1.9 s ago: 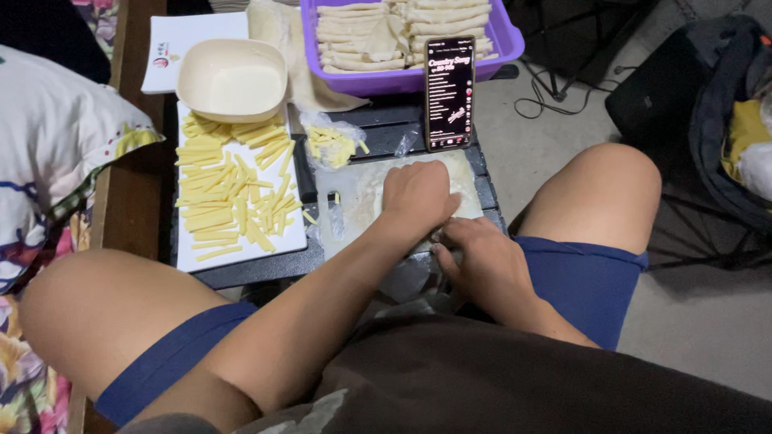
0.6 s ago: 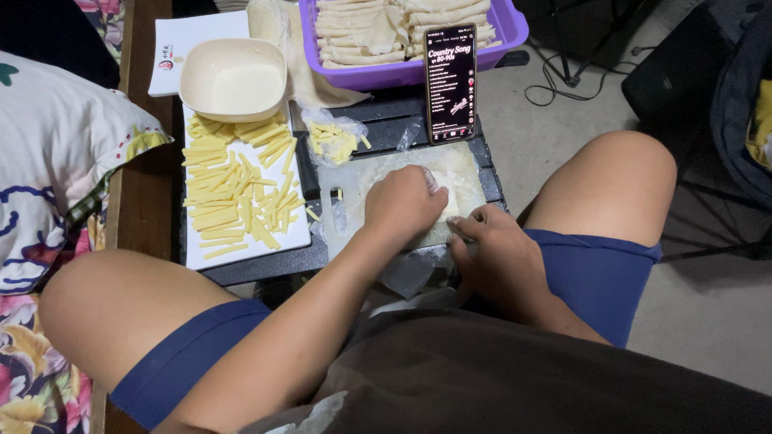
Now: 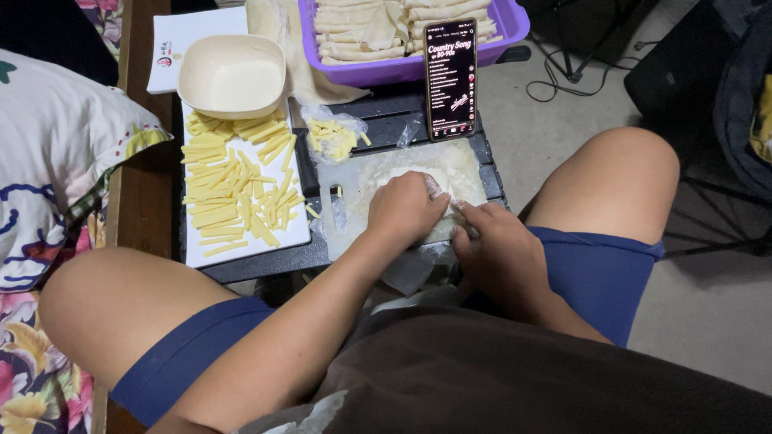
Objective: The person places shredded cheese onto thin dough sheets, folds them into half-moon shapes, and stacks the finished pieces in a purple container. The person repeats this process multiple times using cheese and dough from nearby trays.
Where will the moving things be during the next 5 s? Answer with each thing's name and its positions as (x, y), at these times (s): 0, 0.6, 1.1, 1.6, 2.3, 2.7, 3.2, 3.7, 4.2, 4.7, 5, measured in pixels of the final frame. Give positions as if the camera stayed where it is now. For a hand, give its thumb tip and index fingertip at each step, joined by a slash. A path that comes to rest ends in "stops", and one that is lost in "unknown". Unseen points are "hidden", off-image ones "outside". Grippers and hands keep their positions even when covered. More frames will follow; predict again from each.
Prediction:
thin dough sheet for a cheese roll: (444, 193) (442, 191) (419, 197) (381, 204) (381, 203) (400, 199) (407, 200) (405, 199) (405, 200) (414, 197) (421, 200)
yellow cheese strip: hidden (438, 207) (419, 212) hidden hidden (408, 214) (409, 215) (406, 215) (405, 215) hidden hidden
left hand: (446, 200)/(430, 197) (424, 194)/(449, 183) (379, 178)/(393, 149) (370, 236)/(370, 226) (374, 234)/(369, 218) (369, 208)/(363, 204) (396, 236)/(392, 215) (381, 235)/(383, 215) (380, 217)/(378, 211) (403, 217)/(396, 194) (412, 218)/(407, 206)
right hand: (456, 233)/(462, 208) (456, 240)/(456, 215) (454, 240)/(455, 227) (395, 217)/(380, 208) (388, 226)/(390, 215) (431, 220)/(429, 207) (432, 218)/(432, 209) (434, 222)/(433, 210) (436, 213)/(433, 205) (442, 206)/(439, 197) (445, 223)/(440, 202)

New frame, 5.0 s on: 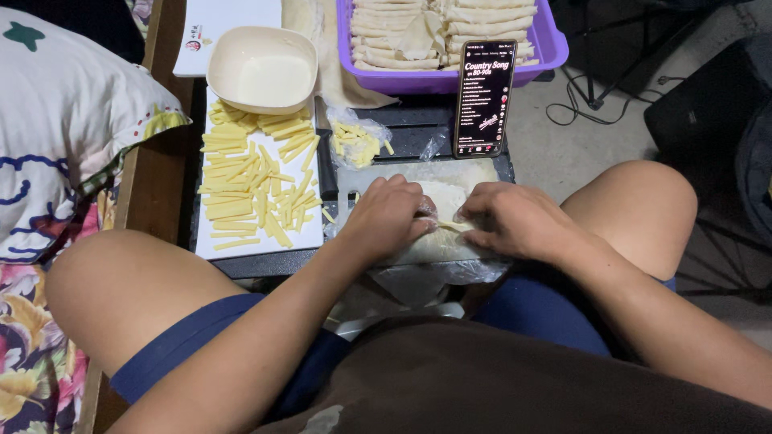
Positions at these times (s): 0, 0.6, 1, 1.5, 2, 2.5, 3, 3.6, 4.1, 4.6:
thin dough sheet for a cheese roll: (445, 211) (454, 206) (445, 208) (432, 211) (426, 209) (436, 207) (436, 208) (435, 204) (428, 205) (437, 191)
left hand: (435, 229)/(431, 216) (448, 228)/(444, 221) (442, 225)/(435, 217) (418, 230)/(422, 220) (409, 232)/(415, 220) (429, 231)/(429, 216) (424, 224)/(418, 214) (424, 207)/(414, 189) (439, 247)/(432, 217) (431, 220)/(427, 184)
right hand: (469, 237)/(465, 215) (470, 220)/(468, 198) (462, 225)/(454, 205) (466, 230)/(442, 211) (455, 231)/(439, 212) (446, 236)/(444, 219) (448, 224)/(447, 210) (456, 218)/(446, 210) (459, 229)/(451, 211) (444, 227)/(446, 186)

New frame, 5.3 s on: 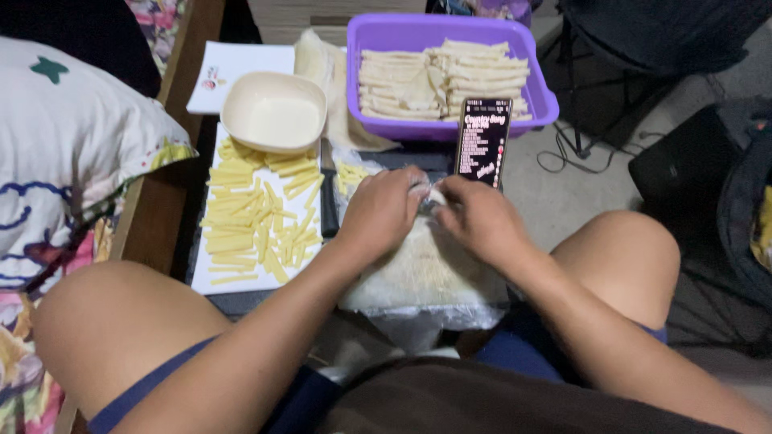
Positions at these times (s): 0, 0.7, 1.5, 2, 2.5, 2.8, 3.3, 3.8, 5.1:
thin dough sheet for a cheese roll: (432, 193) (496, 56) (483, 46) stops
stack of half-moon dough sheets: (312, 54) (312, 54) (312, 54) (312, 54) (312, 54) (312, 54) (312, 54) (324, 63) (320, 25)
left hand: (421, 193)/(419, 185) (469, 55)/(463, 45) (313, 106)/(310, 101) (281, 131)/(272, 131) (270, 168)/(259, 160) (281, 174)/(258, 171) (307, 145)/(293, 159) (342, 78)/(336, 83) (325, 45)/(315, 51)
right hand: (441, 214)/(443, 192) (532, 60)/(532, 45) (539, 41)/(553, 42) (380, 187)/(389, 205) (338, 178)/(342, 167) (310, 172)/(314, 159) (373, 139)/(382, 142) (361, 107)/(366, 107) (370, 106)/(367, 116)

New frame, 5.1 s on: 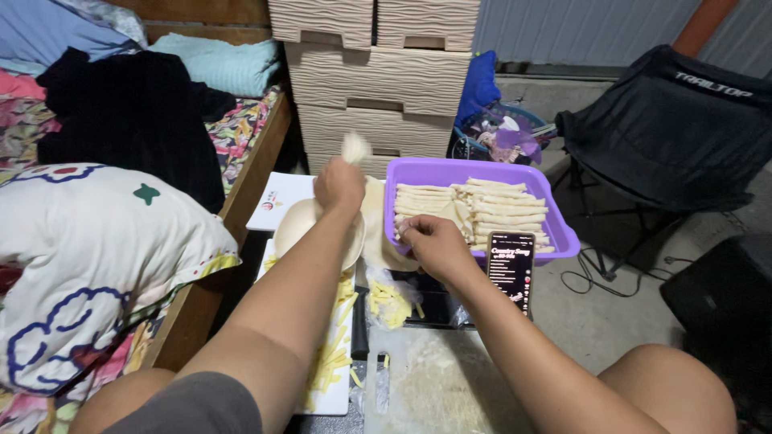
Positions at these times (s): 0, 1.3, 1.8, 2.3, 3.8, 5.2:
stack of half-moon dough sheets: (355, 149) (409, 267) (384, 268) (401, 270) (375, 263) (386, 258)
left hand: (359, 167)/(350, 171) (388, 291)/(363, 266) (439, 287)/(435, 284) (378, 209)/(372, 210) (451, 294)/(438, 283) (439, 283)/(436, 290)
right hand: (400, 225)/(396, 232) (467, 286)/(460, 263) (477, 308)/(466, 298) (442, 300)/(434, 288) (461, 291)/(444, 289) (457, 293)/(445, 294)

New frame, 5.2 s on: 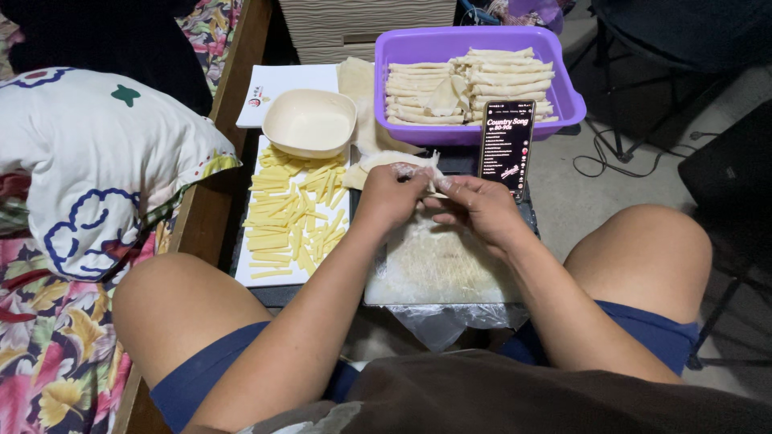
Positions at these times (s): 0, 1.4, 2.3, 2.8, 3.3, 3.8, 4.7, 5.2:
stack of half-moon dough sheets: (386, 165) (389, 167) (391, 168) (392, 167) (393, 165) (393, 167) (395, 167) (428, 176)
half-moon dough sheet: hidden (437, 182) (424, 191) (426, 191) (431, 183) (431, 187) (483, 170) (499, 190)
left hand: (429, 172)/(428, 181) (425, 176)/(423, 185) (416, 183)/(419, 193) (421, 187)/(425, 193) (422, 180)/(421, 192) (418, 185)/(419, 183) (336, 123)/(347, 120) (414, 169)/(413, 150)
right hand: (447, 182)/(437, 186) (450, 174)/(434, 185) (436, 188)/(432, 194) (437, 187)/(432, 195) (443, 185)/(437, 190) (439, 190)/(436, 196) (512, 168)/(487, 161) (547, 171)/(532, 171)

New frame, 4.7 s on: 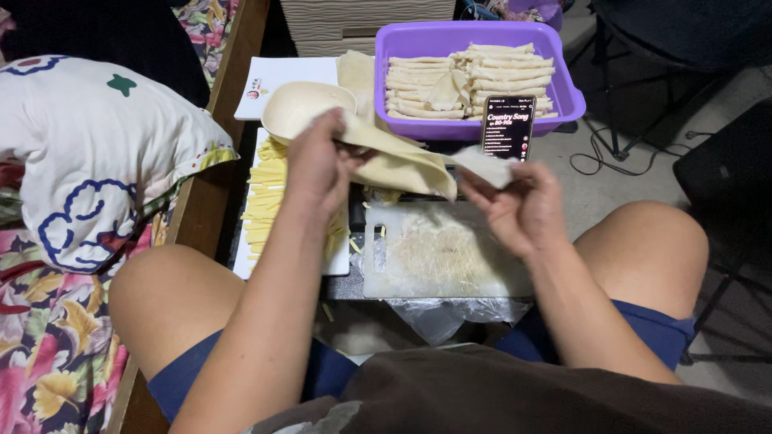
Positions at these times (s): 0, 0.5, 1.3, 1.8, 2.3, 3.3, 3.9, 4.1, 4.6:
stack of half-moon dough sheets: (396, 162) (428, 171) (392, 168) stops
half-moon dough sheet: (485, 166) (500, 186) (426, 226) (448, 238) (443, 250) stops
left hand: (337, 115)/(348, 112) (415, 164)/(414, 145) (416, 202)/(432, 205) (409, 231)/(404, 239) (322, 223)/(321, 229) (348, 150)/(338, 144) (356, 150)/(365, 137) (417, 202)/(425, 184) (476, 295)/(491, 270)
right hand: (515, 165)/(489, 157) (549, 168)/(534, 168) (452, 238)/(448, 241) (480, 237)/(490, 231) (509, 231)/(509, 229) (417, 185)/(418, 190) (466, 187)/(461, 190) (504, 176)/(498, 182) (514, 177)/(509, 184)

